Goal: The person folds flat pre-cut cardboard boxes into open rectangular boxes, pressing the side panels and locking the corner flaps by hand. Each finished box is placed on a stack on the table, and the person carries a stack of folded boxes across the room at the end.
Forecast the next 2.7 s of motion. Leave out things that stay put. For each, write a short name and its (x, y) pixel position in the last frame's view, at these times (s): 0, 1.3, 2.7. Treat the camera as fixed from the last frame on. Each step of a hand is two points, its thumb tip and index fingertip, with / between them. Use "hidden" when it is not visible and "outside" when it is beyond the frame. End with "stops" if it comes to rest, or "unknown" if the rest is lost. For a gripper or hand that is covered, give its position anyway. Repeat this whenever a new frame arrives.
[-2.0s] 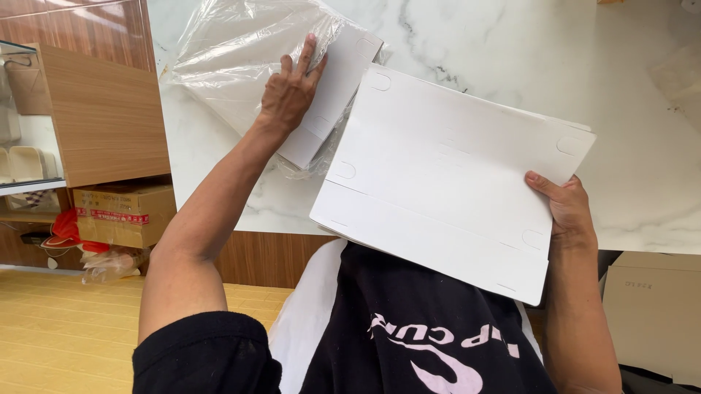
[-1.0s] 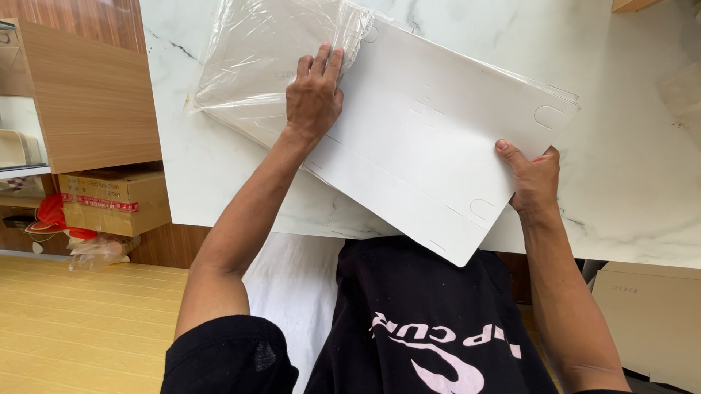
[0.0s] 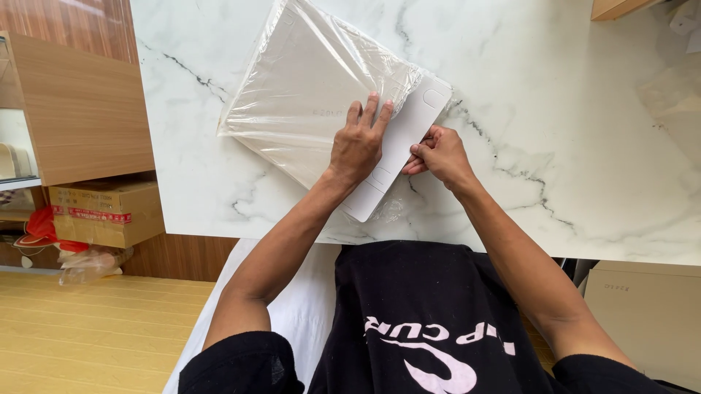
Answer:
stack of white die-cut box blanks: (403, 137) (411, 96) (411, 96)
clear plastic bag of box blanks: (323, 104) (356, 96) hidden
large flat grey cardboard blank: (646, 323) (646, 323) (678, 325)
left hand: (370, 130)/(389, 102) (402, 140)/(405, 113) (651, 295)/(641, 264)
right hand: (413, 143)/(410, 143) (577, 285)/(576, 276) (668, 357)/(682, 381)

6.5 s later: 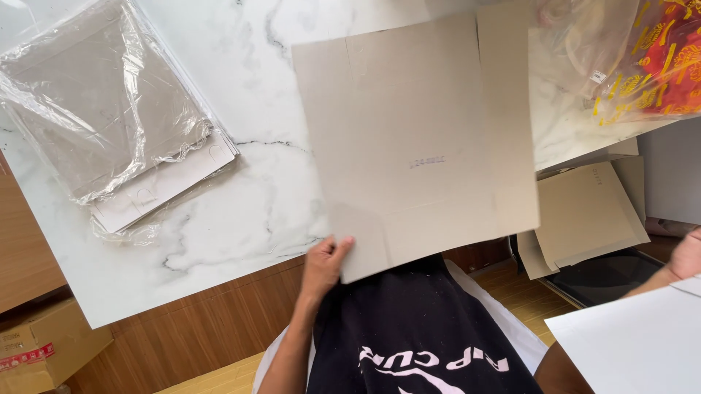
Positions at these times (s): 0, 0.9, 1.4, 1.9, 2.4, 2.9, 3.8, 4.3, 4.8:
large flat grey cardboard blank: (416, 142) (292, 115) stops
flat creased grey cardboard sheet: hidden (424, 143) (411, 154) (393, 146) (392, 139) (423, 144) (442, 82) (421, 95) (365, 145)
shallow grey cardboard box lid: (586, 213) (586, 213) (586, 213) (569, 218) (578, 226) (612, 204) (441, 180) (491, 185) (456, 144)
left hand: (348, 236)/(344, 253) (302, 198)/(279, 183) (379, 166)/(366, 156) (368, 175)/(354, 160) (363, 157)/(352, 150) (373, 158)/(367, 158) (363, 153)/(373, 158) (385, 165)/(370, 154) (369, 167)/(362, 174)

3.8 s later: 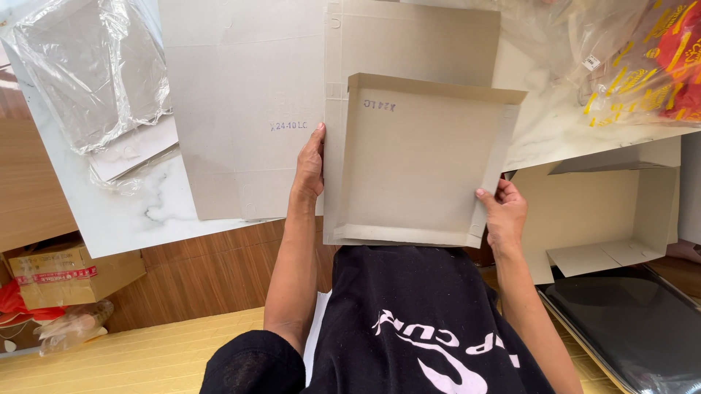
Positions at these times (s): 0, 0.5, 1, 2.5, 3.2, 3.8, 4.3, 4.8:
flat creased grey cardboard sheet: (411, 55) (386, 67) (334, 117) (336, 104) (340, 99) hidden hidden hidden
shallow grey cardboard box lid: (422, 162) (474, 173) (439, 126) (420, 124) (405, 118) (437, 72) stops
partly folded grey cardboard box with tabs: (592, 213) (592, 213) (592, 213) (592, 213) (619, 220) outside outside (395, 224)
left hand: (320, 124)/(339, 130) (341, 138)/(334, 125) (332, 139)/(333, 146) (348, 146)/(337, 150) (355, 143)/(324, 140) (609, 188)/(629, 161) (687, 169)/(691, 118) (347, 125)/(340, 94)
right hand: (479, 189)/(488, 178) (521, 195)/(526, 186) (492, 148)/(498, 135) (550, 187)/(541, 186) (570, 259)/(578, 273) (688, 340)/(690, 327) outside (504, 167)/(521, 142)

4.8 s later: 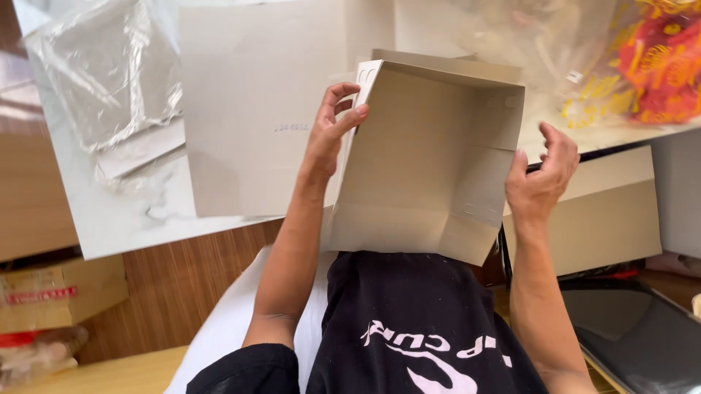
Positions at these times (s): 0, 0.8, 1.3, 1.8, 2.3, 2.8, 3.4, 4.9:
partly folded grey cardboard box with tabs: (422, 164) (415, 166) (428, 161) (428, 163) (426, 166) (423, 167) (423, 168) (398, 153)
left hand: (365, 110)/(356, 87) (350, 102)/(352, 87) (364, 87)/(362, 83) (355, 93)/(354, 93) (354, 94)/(356, 96) (349, 93)/(349, 95) (358, 94)/(357, 99) (464, 102)/(455, 85)
right hand: (505, 157)/(519, 134) (373, 86)/(369, 80) (372, 80)/(365, 76) (367, 88)/(363, 86) (364, 93)/(361, 91) (368, 87)/(369, 91) (370, 94)/(369, 89) (492, 86)/(487, 87)

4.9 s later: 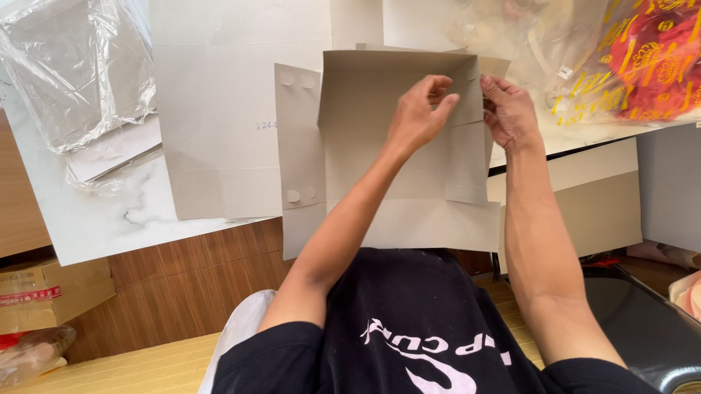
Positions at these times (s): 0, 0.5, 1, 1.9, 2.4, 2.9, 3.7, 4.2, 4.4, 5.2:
left hand: (457, 96)/(447, 77) (468, 100)/(461, 75) (475, 62)/(461, 78) (470, 73)/(465, 79) (468, 69)/(460, 83) (473, 87)/(463, 81) (453, 100)/(446, 90) (467, 85)/(451, 99) (457, 90)/(447, 104) (404, 89)/(406, 54)
right hand: (485, 77)/(480, 78) (474, 86)/(471, 84) (474, 74)/(473, 80) (481, 81)/(475, 84) (476, 81)/(472, 84) (479, 80)/(473, 84) (464, 93)/(460, 96) (464, 93)/(458, 93) (469, 99)/(464, 95) (463, 103)/(484, 81)

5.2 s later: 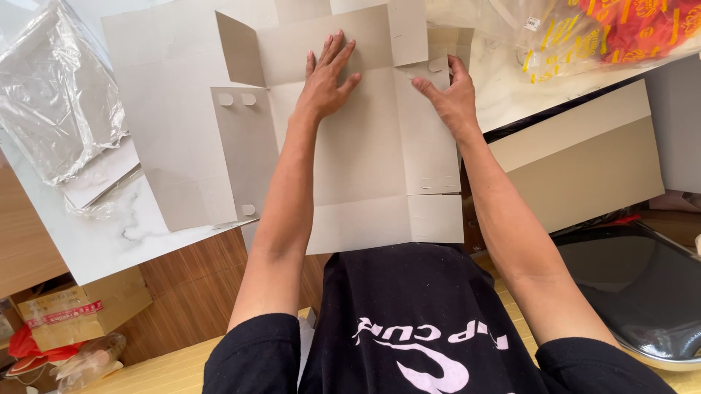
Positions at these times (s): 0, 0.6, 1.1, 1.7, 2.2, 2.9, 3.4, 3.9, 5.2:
flat creased grey cardboard sheet: hidden hidden hidden hidden hidden (375, 196) (377, 219) (300, 201) (161, 48)
shallow grey cardboard box lid: (451, 42) (451, 42) (451, 42) (451, 42) (451, 42) (409, 117) (449, 134) (434, 84) (248, 114)
partly folded grey cardboard box with tabs: (340, 140) (323, 148) (282, 161) (270, 148) (236, 142) (233, 124) (231, 122) (247, 113) (298, 184)
left hand: (357, 75)/(352, 39) (222, 109)/(196, 106) (112, 75)/(17, 70) (139, 81)/(147, 80) (71, 45)/(67, 49) (150, 141)/(104, 147) (141, 123)/(103, 132) (173, 115)/(119, 119) (191, 150)/(184, 139)
right hand: (416, 81)/(436, 54) (393, 128)/(410, 46) (350, 53)/(373, 72) (330, 61)/(346, 41) (336, 12)/(338, 19) (434, 153)/(479, 144) (489, 195)/(508, 194) (513, 154)/(547, 135) (345, 113)/(395, 77)

